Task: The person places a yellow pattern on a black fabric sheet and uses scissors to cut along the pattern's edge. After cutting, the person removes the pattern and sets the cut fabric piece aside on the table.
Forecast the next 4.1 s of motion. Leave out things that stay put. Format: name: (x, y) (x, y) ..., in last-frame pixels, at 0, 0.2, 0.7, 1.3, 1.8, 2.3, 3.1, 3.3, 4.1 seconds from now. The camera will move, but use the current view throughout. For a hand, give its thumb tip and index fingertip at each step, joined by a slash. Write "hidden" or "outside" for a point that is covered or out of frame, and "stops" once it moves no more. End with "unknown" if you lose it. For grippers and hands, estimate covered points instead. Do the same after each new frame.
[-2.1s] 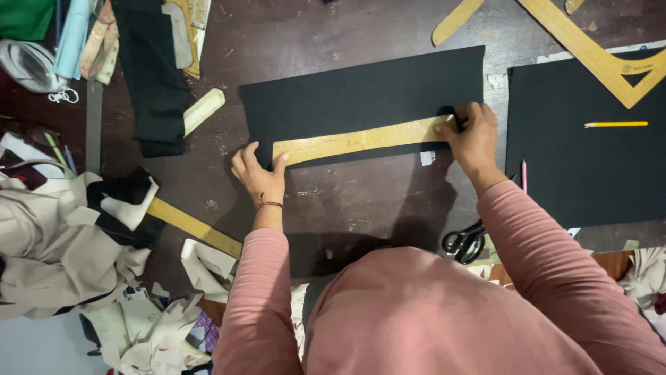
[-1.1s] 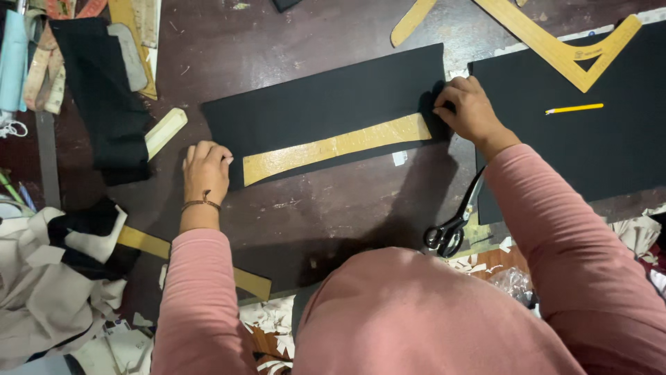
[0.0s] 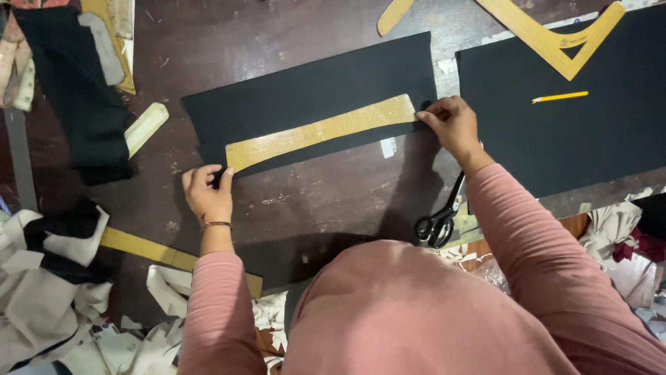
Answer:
yellow collar pattern: (323, 130) (320, 131) (322, 130) (322, 130) (322, 130) (322, 130) (325, 164) (330, 191) (330, 194)
black fabric piece: (315, 102) (313, 103) (316, 103) (317, 103) (314, 102) (316, 101) (322, 139) (327, 169) (326, 174)
left hand: (230, 172)/(218, 168) (230, 170)/(216, 168) (203, 162)/(195, 153) (209, 149)/(208, 143) (204, 145)/(203, 146) (199, 148)/(188, 143) (221, 202)/(213, 201) (227, 226)/(217, 225) (230, 239)/(241, 222)
right hand: (419, 115)/(428, 111) (418, 117)/(425, 112) (433, 110)/(439, 105) (429, 86)/(432, 78) (436, 90)/(436, 83) (440, 87)/(447, 82) (424, 173)/(426, 172) (426, 200)/(426, 197) (428, 200)/(414, 185)

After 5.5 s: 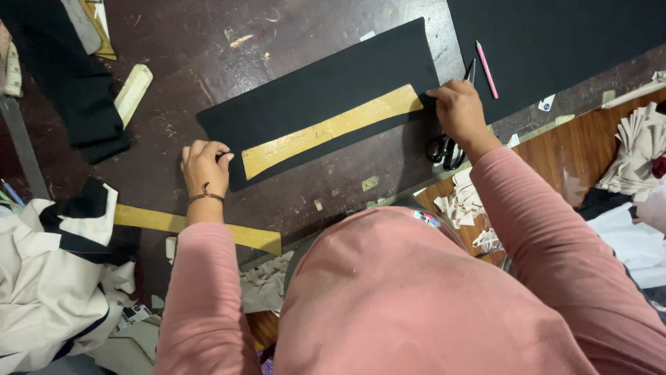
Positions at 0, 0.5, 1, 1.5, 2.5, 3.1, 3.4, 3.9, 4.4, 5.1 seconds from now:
black scissors: (451, 141) (451, 141) (451, 141) (451, 141) (469, 131) (482, 60) (476, 57) (472, 58) (467, 58) (462, 61)
left hand: (230, 157)/(226, 153) (229, 157)/(226, 153) (218, 153)/(221, 149) (215, 152)/(219, 150) (380, 159)/(386, 134) (413, 143)/(409, 113) (418, 135)/(413, 107) stops
right hand: (440, 99)/(428, 94) (434, 105)/(440, 104) (436, 105)/(442, 104) (434, 103)/(440, 106) (480, 149)/(477, 144) (519, 69)/(516, 58) (517, 64)/(515, 50) (509, 63)/(514, 46) (502, 63)/(497, 50) (485, 71)/(493, 54)

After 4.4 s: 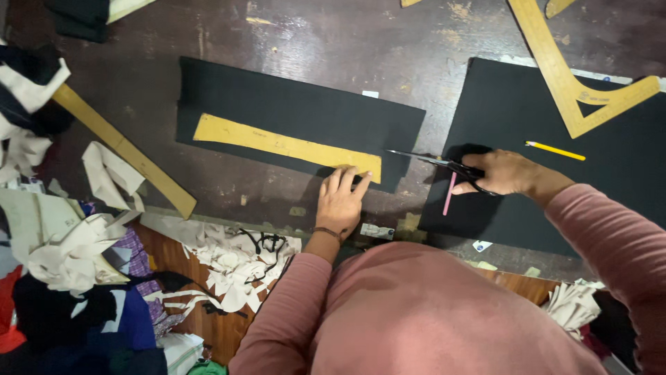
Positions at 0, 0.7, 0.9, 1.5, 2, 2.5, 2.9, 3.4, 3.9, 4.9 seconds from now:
black scissors: (445, 164) (438, 163) (440, 161) (419, 157) (414, 154) (399, 152) (390, 150) (376, 146) (353, 142) (333, 137)
left hand: (357, 196)/(369, 175) (359, 195)/(369, 174) (359, 193)/(370, 174) (358, 191)/(368, 173) (358, 189)/(369, 174) (357, 190)/(366, 171) (305, 168)/(306, 148) (302, 168)/(305, 147) (300, 167)/(301, 146) (263, 146)/(220, 124)
right hand: (457, 192)/(466, 177) (439, 189)/(459, 179) (443, 185)/(462, 176) (421, 182)/(442, 169) (415, 178)/(434, 166) (401, 180)/(425, 166) (393, 175)/(416, 165) (380, 172)/(401, 159) (357, 171)/(379, 154) (344, 160)/(349, 141)

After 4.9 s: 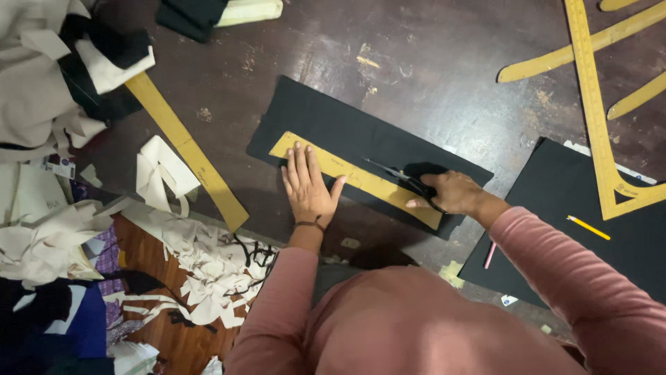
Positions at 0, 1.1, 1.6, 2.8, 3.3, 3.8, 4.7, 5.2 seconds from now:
black fabric piece: (364, 152) (364, 152) (364, 152) (364, 152) (364, 152) (364, 152) (356, 195) (364, 205)
black scissors: (408, 180) (378, 167) (364, 159) (335, 149) (317, 141) (367, 141) (448, 209) (297, 273)
left hand: (345, 177)/(310, 149) (346, 178)/(310, 148) (345, 177)/(309, 148) (343, 177)/(307, 147) (343, 176)/(305, 145) (343, 175)/(305, 146) (263, 167)/(275, 157) (251, 209)/(264, 205)
right hand: (415, 204)/(416, 185) (394, 186)/(384, 173) (376, 181)/(373, 168) (353, 170)/(346, 155) (336, 164)/(333, 154) (388, 169)/(379, 148) (428, 227)/(444, 238) (272, 279)/(273, 287)

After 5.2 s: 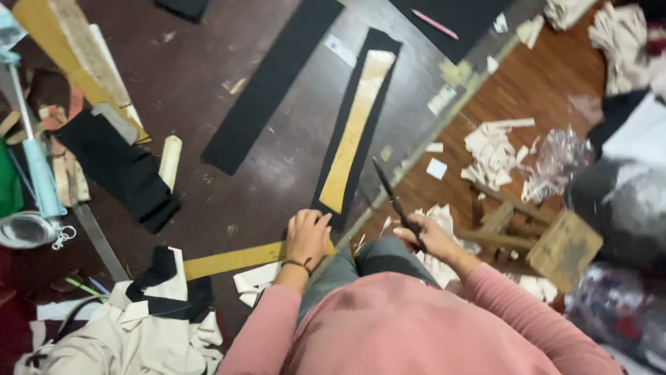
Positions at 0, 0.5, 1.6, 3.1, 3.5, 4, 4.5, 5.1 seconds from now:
black fabric piece: (365, 135) (370, 155) (364, 160) (366, 133) stops
black scissors: (399, 208) (369, 290) (352, 288) (350, 260) (355, 251) (362, 234) (364, 221) (367, 196)
left hand: (328, 229)/(330, 217) (337, 230)/(338, 229) (340, 224)/(336, 223) (346, 226)/(343, 194) (347, 225)/(344, 194) (348, 215)/(345, 190) (361, 180)/(361, 152) (360, 178)/(360, 151)
right hand: (395, 231)/(404, 235) (369, 303)/(362, 311) (351, 299)/(339, 307) (358, 265)/(332, 276) (354, 253)/(337, 265) (358, 240)/(346, 253) (361, 230)/(347, 243) (365, 210)/(352, 222)

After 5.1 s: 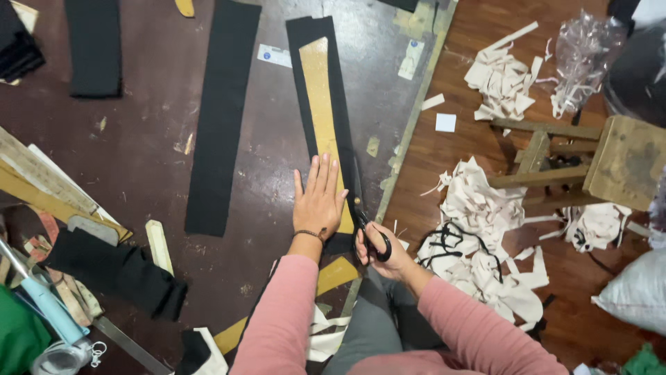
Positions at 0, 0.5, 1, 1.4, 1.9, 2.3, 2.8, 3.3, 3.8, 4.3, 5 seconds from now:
yellow collar pattern: (325, 133) (325, 133) (325, 133) (325, 133) (325, 133) (325, 133) (325, 133) (255, 143) (248, 152) stops
black fabric piece: (341, 133) (341, 133) (341, 133) (341, 133) (341, 133) (341, 133) (341, 133) (341, 133) (327, 122) (323, 99) (309, 51)
black scissors: (360, 211) (357, 184) (360, 159) (357, 127) (344, 76) (335, 30) outside (350, 33) (346, 47) stops
left hand: (347, 191)/(336, 162) (347, 191)/(336, 162) (337, 127)/(329, 101) (335, 125)/(325, 100) (334, 123)/(324, 96) (332, 121)/(323, 94) (332, 120)/(322, 95) (264, 151)/(259, 141) (340, 227)/(334, 232) (330, 213)/(325, 211) (242, 184)/(228, 173)
right hand: (367, 222)/(359, 240) (368, 189)/(357, 213) (363, 186)/(359, 208) (362, 166)/(355, 187) (365, 123)/(346, 150) (361, 88)/(340, 114) (337, 43)/(341, 73) (380, 93)/(370, 54) (366, 245)/(340, 222) (339, 108)/(327, 95) (300, 30)/(294, 28)

